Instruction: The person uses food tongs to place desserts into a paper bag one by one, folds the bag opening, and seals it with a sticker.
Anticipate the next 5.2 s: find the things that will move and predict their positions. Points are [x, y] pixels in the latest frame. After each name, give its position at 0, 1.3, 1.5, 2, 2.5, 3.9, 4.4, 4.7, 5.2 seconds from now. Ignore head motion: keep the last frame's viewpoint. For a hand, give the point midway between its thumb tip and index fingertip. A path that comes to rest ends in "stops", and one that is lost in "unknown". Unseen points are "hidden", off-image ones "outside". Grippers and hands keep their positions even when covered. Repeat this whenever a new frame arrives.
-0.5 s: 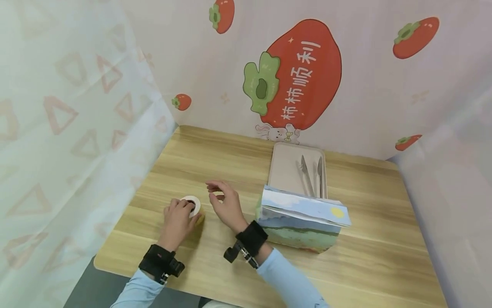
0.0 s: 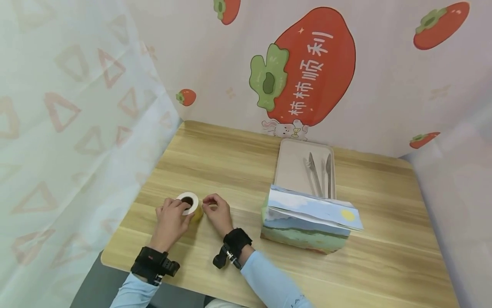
roll of yellow stickers: [189, 205] [185, 202] [183, 202] [182, 202] [185, 205] [189, 208] [215, 237] stops
left hand: [188, 213] [187, 213] [187, 213] [187, 213] [187, 215] [187, 214] [199, 213] [210, 212] [205, 214]
right hand: [199, 203] [191, 205] [191, 205] [191, 204] [191, 208] [222, 207] [220, 210] [221, 211] [224, 216]

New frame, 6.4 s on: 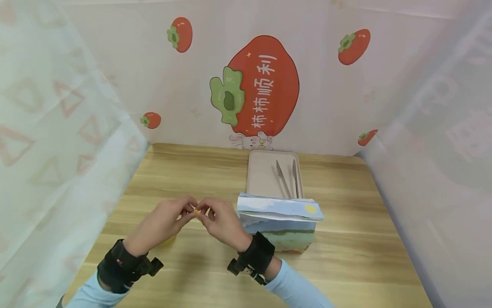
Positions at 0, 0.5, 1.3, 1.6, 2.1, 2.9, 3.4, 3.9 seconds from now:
yellow sticker strip: [197, 212] [210, 230] [279, 217] [295, 218] [292, 233] [285, 227] stops
left hand: [193, 214] [201, 214] [248, 199] [257, 209] stops
right hand: [192, 215] [199, 218] [273, 202] [290, 204] [288, 219] [282, 217] [284, 217] [281, 226]

